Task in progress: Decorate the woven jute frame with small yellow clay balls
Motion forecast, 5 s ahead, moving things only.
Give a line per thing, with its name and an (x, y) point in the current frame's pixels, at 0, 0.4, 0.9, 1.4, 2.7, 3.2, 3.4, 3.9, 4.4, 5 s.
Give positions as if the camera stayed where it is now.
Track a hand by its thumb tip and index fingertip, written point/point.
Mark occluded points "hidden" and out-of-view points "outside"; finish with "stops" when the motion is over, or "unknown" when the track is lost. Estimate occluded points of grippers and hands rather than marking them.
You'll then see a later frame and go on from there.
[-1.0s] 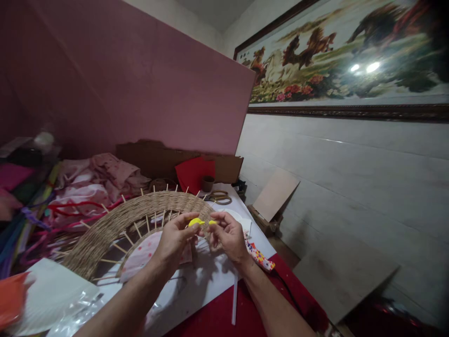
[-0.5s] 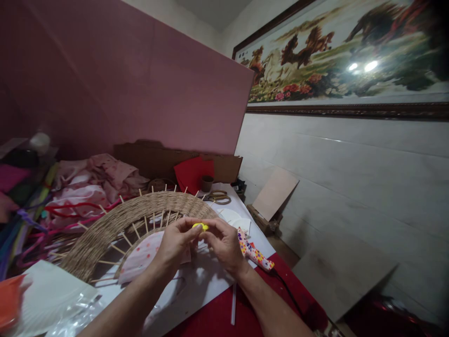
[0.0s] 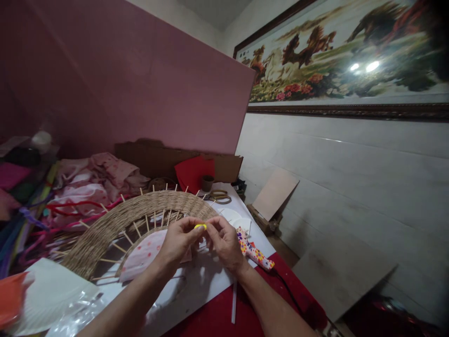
yellow clay lump: (200, 227) (192, 218) (191, 220) (193, 223) (189, 230) stops
small yellow clay ball: hidden (218, 218) (237, 212) (225, 214) (218, 210) (214, 214) stops
left hand: (207, 226)/(204, 226) (195, 217)/(192, 215) (195, 218)/(192, 218) (197, 221)/(194, 221) (198, 230)/(198, 226) (196, 232)/(198, 229) stops
right hand: (207, 224)/(206, 227) (223, 212)/(219, 216) (239, 205)/(230, 208) (227, 210)/(222, 210) (216, 210)/(216, 209) (216, 216)/(214, 216) (216, 216)/(214, 216) (215, 216)/(214, 217) (215, 217)/(211, 215) (215, 209)/(216, 210)

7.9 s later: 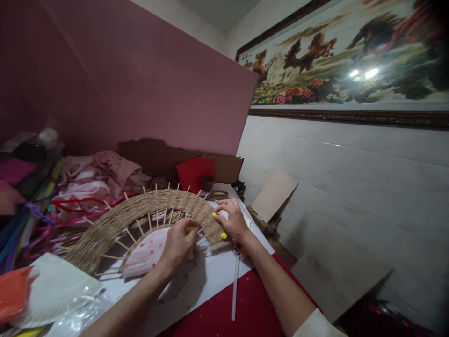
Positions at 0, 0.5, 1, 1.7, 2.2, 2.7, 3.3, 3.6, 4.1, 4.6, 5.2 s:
yellow clay lump: (189, 229) (189, 229) hidden hidden hidden hidden hidden hidden hidden hidden (194, 217)
small yellow clay ball: (215, 215) (216, 213) (223, 208) hidden hidden hidden hidden hidden hidden hidden (200, 205)
colorful patterned hot glue gun: (239, 252) (239, 252) (239, 252) (239, 252) (250, 246) (253, 243) (256, 244) (256, 244) (267, 234) (277, 223) (247, 224)
left hand: (197, 230)/(200, 226) (197, 228)/(199, 226) (199, 225)/(200, 224) (213, 221)/(208, 219) (217, 231)/(212, 228) (233, 268)/(238, 260) (232, 262)/(239, 245) (235, 259)/(240, 251) (234, 261)/(238, 249) (234, 262)/(238, 252) (208, 207)/(204, 204)
right hand: (217, 215)/(215, 214) (218, 213)/(217, 213) (223, 207)/(222, 208) (231, 221)/(228, 219) (251, 260)/(249, 243) (256, 253)/(250, 242) (259, 255)/(251, 243) (259, 255)/(251, 243) (267, 237)/(263, 237) (270, 225)/(262, 225) (239, 222)/(236, 236)

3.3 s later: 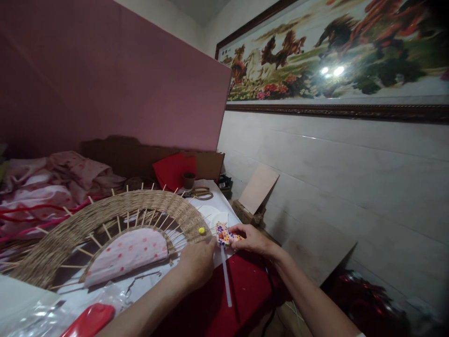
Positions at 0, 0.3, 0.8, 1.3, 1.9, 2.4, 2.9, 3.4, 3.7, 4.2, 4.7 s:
colorful patterned hot glue gun: (227, 236) (228, 236) (237, 226) (242, 213) (215, 217) (209, 216) stops
left hand: (206, 256)/(216, 239) (209, 253)/(216, 245) (208, 254)/(215, 243) (208, 256)/(214, 246) (177, 204)/(175, 201) (174, 200)/(170, 202) (174, 202)/(172, 201) (174, 203)/(169, 202) (174, 203)/(170, 201) (176, 205)/(172, 205) (176, 205)/(172, 204)
right hand: (233, 246)/(227, 235) (233, 246)/(227, 235) (241, 228)/(237, 229) (240, 216)/(235, 217) (211, 217)/(210, 230) (204, 216)/(205, 230) (201, 215)/(205, 229) (201, 216)/(207, 232) stops

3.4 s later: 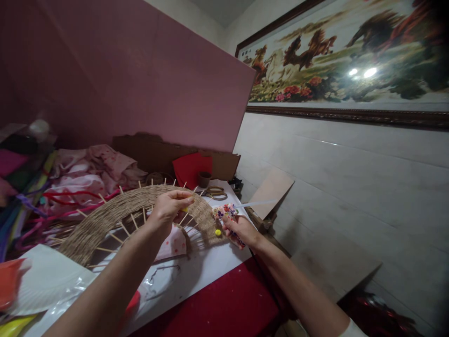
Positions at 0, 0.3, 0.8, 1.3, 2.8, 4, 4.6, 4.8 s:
yellow clay lump: (186, 211) (186, 212) (187, 212) (187, 213) (188, 214) hidden (206, 230) (205, 230)
colorful patterned hot glue gun: (227, 216) (228, 216) (228, 216) (228, 216) (248, 224) hidden hidden (268, 249)
left hand: (198, 199)/(192, 198) (198, 199)/(193, 197) (199, 202)/(195, 201) (199, 201)/(195, 201) (202, 203)/(196, 202) (217, 218)/(213, 210) (218, 214)/(211, 224) (219, 216)/(211, 226)
right hand: (222, 215)/(225, 231) (223, 215)/(225, 230) (224, 216)/(226, 230) (223, 216)/(227, 231) (250, 231)/(247, 226) (216, 222)/(213, 220) (216, 219)/(216, 219) (214, 225)/(215, 217)

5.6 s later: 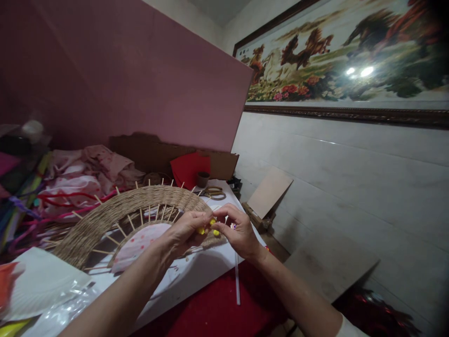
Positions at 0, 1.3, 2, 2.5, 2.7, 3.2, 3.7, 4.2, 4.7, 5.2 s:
yellow clay lump: (201, 231) (201, 232) (201, 232) (201, 232) (201, 231) (187, 223) (187, 222) (187, 223) hidden hidden
small yellow clay ball: (213, 222) (213, 221) (213, 222) (214, 222) (213, 222) (215, 214) (210, 213) stops
left hand: (214, 211)/(208, 226) (216, 213)/(208, 226) (214, 210)/(210, 224) (215, 210)/(209, 225) (213, 209)/(209, 225) (198, 202)/(195, 212) (197, 202)/(194, 212) (197, 202)/(195, 213) (200, 224)/(207, 211) (203, 227)/(208, 214)
right hand: (213, 224)/(213, 220) (215, 218)/(215, 220) (212, 221)/(213, 218) (212, 222)/(213, 219) (212, 222)/(213, 222) (216, 214)/(214, 214) (213, 214)/(210, 214) (211, 215)/(208, 213) (220, 206)/(217, 205) (211, 212)/(212, 202)

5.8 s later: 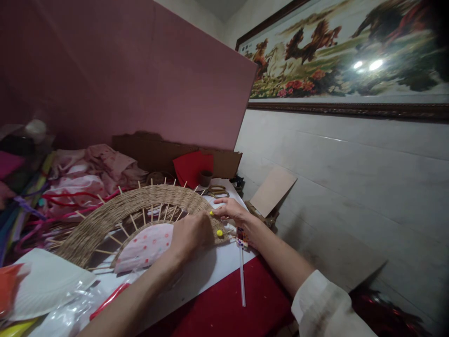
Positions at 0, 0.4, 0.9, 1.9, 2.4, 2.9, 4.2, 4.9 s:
yellow clay lump: hidden hidden hidden hidden hidden hidden (206, 208) (199, 214)
left hand: (203, 221)/(206, 214) (199, 214)/(201, 210) (199, 214)/(200, 210) (202, 226)/(207, 216) (201, 227)/(208, 212) (203, 225)/(205, 222) (208, 206)/(208, 207) (204, 214)/(199, 214)
right hand: (212, 214)/(213, 203) (211, 210)/(213, 205) (209, 210)/(213, 203) (210, 212)/(214, 205) (210, 211)/(214, 206) (208, 212)/(213, 204) (205, 212)/(202, 202) (203, 217)/(201, 220)

